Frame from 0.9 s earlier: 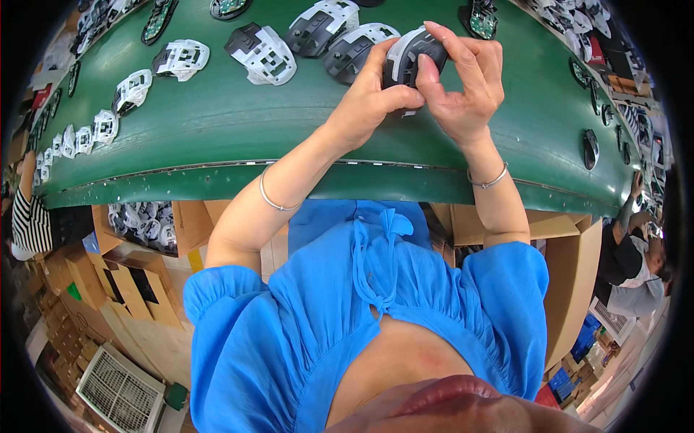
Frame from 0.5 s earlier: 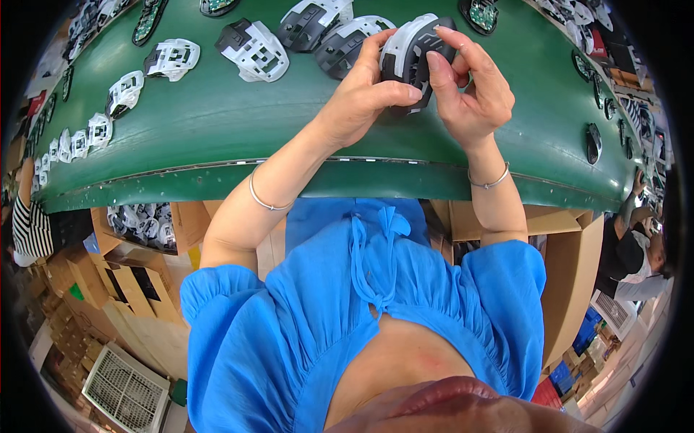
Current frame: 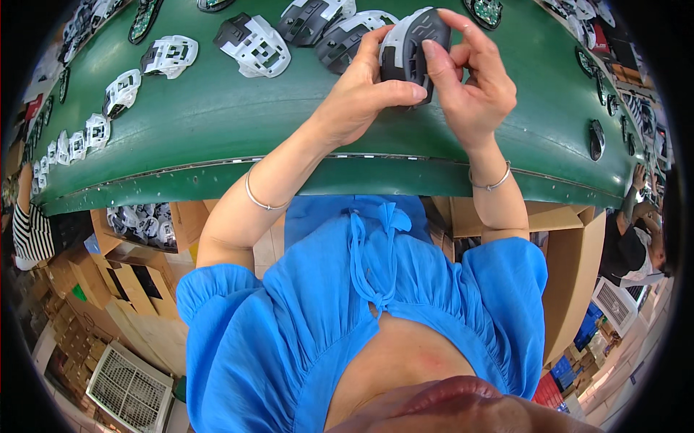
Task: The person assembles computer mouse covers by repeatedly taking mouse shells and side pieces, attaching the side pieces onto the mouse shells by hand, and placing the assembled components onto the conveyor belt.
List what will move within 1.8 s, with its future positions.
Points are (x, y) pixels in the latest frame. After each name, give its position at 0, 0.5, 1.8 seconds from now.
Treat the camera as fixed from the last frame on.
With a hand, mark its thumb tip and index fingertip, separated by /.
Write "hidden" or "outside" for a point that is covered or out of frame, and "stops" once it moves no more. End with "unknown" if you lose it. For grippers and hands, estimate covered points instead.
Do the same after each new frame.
white and black mouse shell with side piece: (413, 52) (409, 47) (409, 107)
left hand: (418, 91)/(404, 32) (425, 91)/(396, 31) (404, 141)/(412, 74)
right hand: (428, 50)/(449, 14) (419, 59)/(455, 7) (429, 142)/(411, 72)

